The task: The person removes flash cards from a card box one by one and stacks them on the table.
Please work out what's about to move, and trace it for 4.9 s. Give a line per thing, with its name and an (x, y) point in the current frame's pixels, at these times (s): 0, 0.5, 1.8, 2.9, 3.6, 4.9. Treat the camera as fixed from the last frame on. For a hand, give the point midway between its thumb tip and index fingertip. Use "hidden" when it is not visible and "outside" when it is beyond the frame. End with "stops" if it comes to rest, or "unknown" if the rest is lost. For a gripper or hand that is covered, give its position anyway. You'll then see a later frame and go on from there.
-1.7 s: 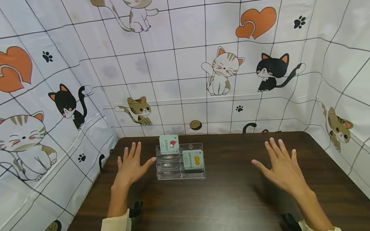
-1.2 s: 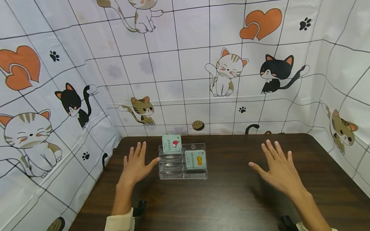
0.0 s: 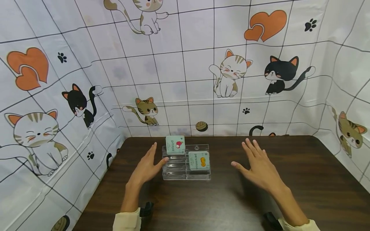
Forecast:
green persimmon flash card: (199, 160) (199, 160) (199, 160) (199, 160) (200, 157) (208, 152)
right hand: (239, 152) (229, 152) (209, 154) (208, 156) (209, 153) (217, 147)

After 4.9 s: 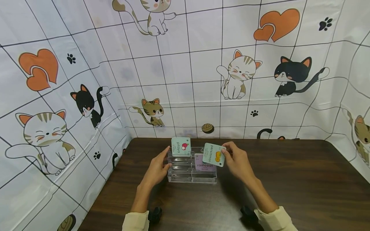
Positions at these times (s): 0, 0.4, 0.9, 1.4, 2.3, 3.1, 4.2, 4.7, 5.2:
green persimmon flash card: (214, 155) (214, 154) (215, 154) (219, 153) (234, 156) (248, 161) (250, 167) stops
right hand: (223, 150) (224, 149) (225, 149) (230, 149) (244, 152) (258, 156) (261, 163) stops

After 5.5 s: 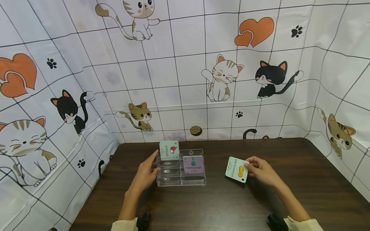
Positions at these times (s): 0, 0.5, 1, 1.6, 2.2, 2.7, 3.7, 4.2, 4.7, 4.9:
green persimmon flash card: (237, 169) (238, 171) (232, 175) stops
right hand: (246, 164) (246, 165) (246, 163) (240, 160) (235, 159) (227, 157) (211, 156) (206, 156) (203, 158) (202, 159)

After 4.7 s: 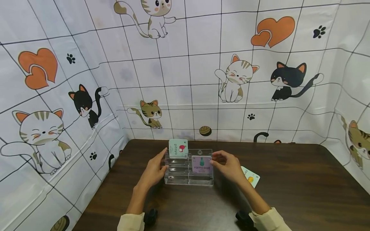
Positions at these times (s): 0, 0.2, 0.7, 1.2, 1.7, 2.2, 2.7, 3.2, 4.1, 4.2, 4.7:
purple raincoat flash card: (202, 164) (202, 164) (203, 164) (203, 160) (205, 159) (209, 157) (216, 156) (221, 156) (235, 161) (237, 162) (242, 164)
right hand: (212, 159) (212, 159) (213, 159) (215, 157) (217, 156) (221, 155) (228, 154) (233, 154) (247, 160) (248, 161) (254, 164)

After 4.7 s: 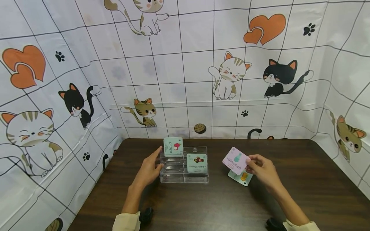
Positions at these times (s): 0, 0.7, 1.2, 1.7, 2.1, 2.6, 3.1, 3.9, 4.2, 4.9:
purple raincoat flash card: (236, 160) (241, 166) (242, 170) (241, 173) stops
right hand: (248, 160) (253, 165) (254, 167) (254, 168) (253, 165) (245, 161) (234, 158) (220, 155) (217, 155) (210, 154)

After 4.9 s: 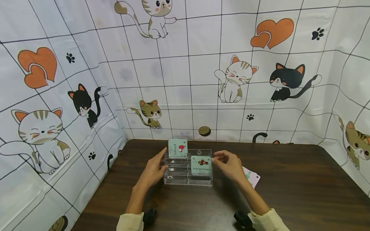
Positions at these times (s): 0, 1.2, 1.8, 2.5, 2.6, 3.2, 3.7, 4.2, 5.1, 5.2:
green mangosteen flash card: (201, 164) (202, 164) (204, 160) (210, 157) (211, 157) (218, 159) (225, 161) (232, 165) (246, 175) (246, 175)
right hand: (215, 157) (212, 159) (216, 155) (221, 154) (222, 154) (230, 155) (236, 157) (243, 160) (257, 168) (257, 168)

